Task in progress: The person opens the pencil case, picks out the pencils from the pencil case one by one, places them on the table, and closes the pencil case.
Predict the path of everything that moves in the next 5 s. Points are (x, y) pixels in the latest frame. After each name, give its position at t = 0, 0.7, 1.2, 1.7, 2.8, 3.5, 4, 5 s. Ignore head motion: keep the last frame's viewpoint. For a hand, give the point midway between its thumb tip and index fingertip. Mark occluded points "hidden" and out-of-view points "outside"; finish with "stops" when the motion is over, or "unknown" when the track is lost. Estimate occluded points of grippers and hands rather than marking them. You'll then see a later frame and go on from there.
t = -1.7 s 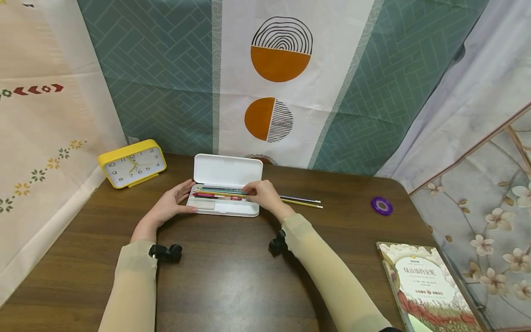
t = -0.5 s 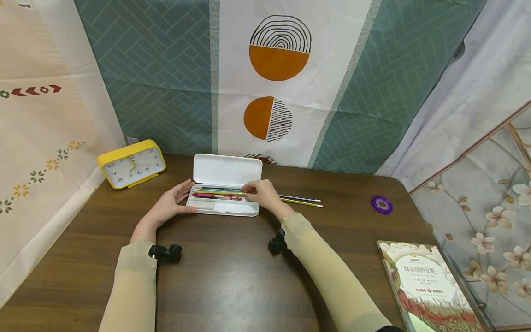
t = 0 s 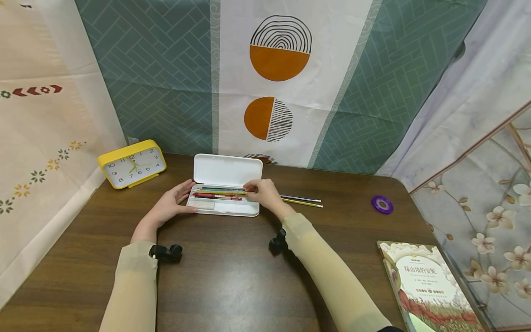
yellow pencil: (225, 192) (227, 189) (232, 184) (252, 180) (292, 194) (294, 203) stops
right hand: (242, 191) (244, 189) (254, 184) (273, 183) (309, 197) (310, 203) (310, 204) (310, 208)

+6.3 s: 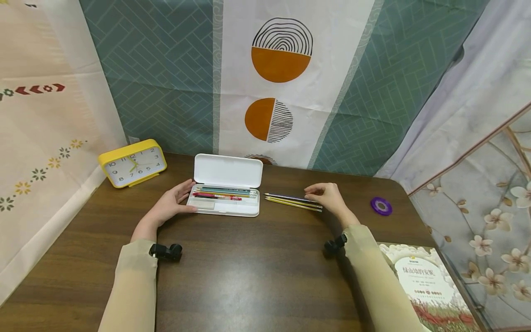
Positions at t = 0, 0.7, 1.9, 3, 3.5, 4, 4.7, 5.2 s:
right hand: (303, 193) (279, 183) (244, 190) stops

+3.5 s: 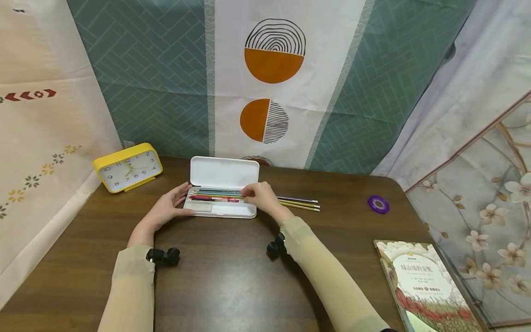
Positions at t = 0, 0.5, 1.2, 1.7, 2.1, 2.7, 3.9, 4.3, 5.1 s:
teal pencil: (222, 193) (222, 193) (222, 193) (222, 193) (222, 193) (223, 193) (224, 189) (235, 179) (271, 182)
right hand: (240, 197) (242, 195) (241, 195) (240, 195) (240, 195) (238, 196) (243, 189) (258, 181) (291, 185)

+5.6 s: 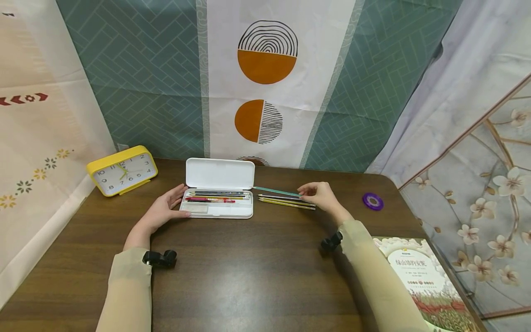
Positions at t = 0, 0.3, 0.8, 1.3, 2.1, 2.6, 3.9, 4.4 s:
teal pencil: (280, 192) (283, 197) (287, 205) stops
right hand: (297, 194) (300, 200) (302, 206) (302, 209) (302, 209) (302, 209) (283, 192) (263, 187)

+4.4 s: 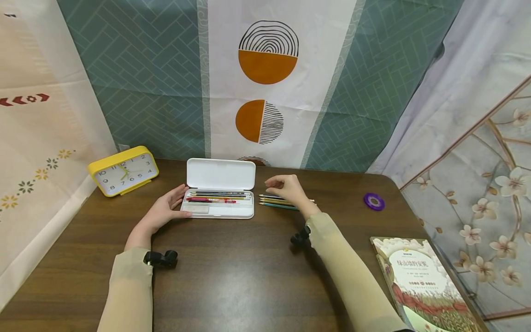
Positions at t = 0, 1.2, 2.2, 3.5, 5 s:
right hand: (264, 187) (238, 196) stops

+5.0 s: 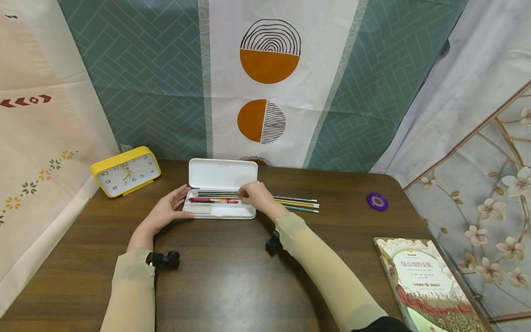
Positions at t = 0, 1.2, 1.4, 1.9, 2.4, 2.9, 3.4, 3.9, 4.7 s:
yellow pencil: (221, 197) (221, 197) (221, 197) (221, 197) (221, 197) (220, 196) (221, 193) (222, 192) (231, 190)
right hand: (237, 197) (236, 199) (236, 198) (236, 197) (237, 197) (237, 196) (238, 194) (239, 194) (249, 192)

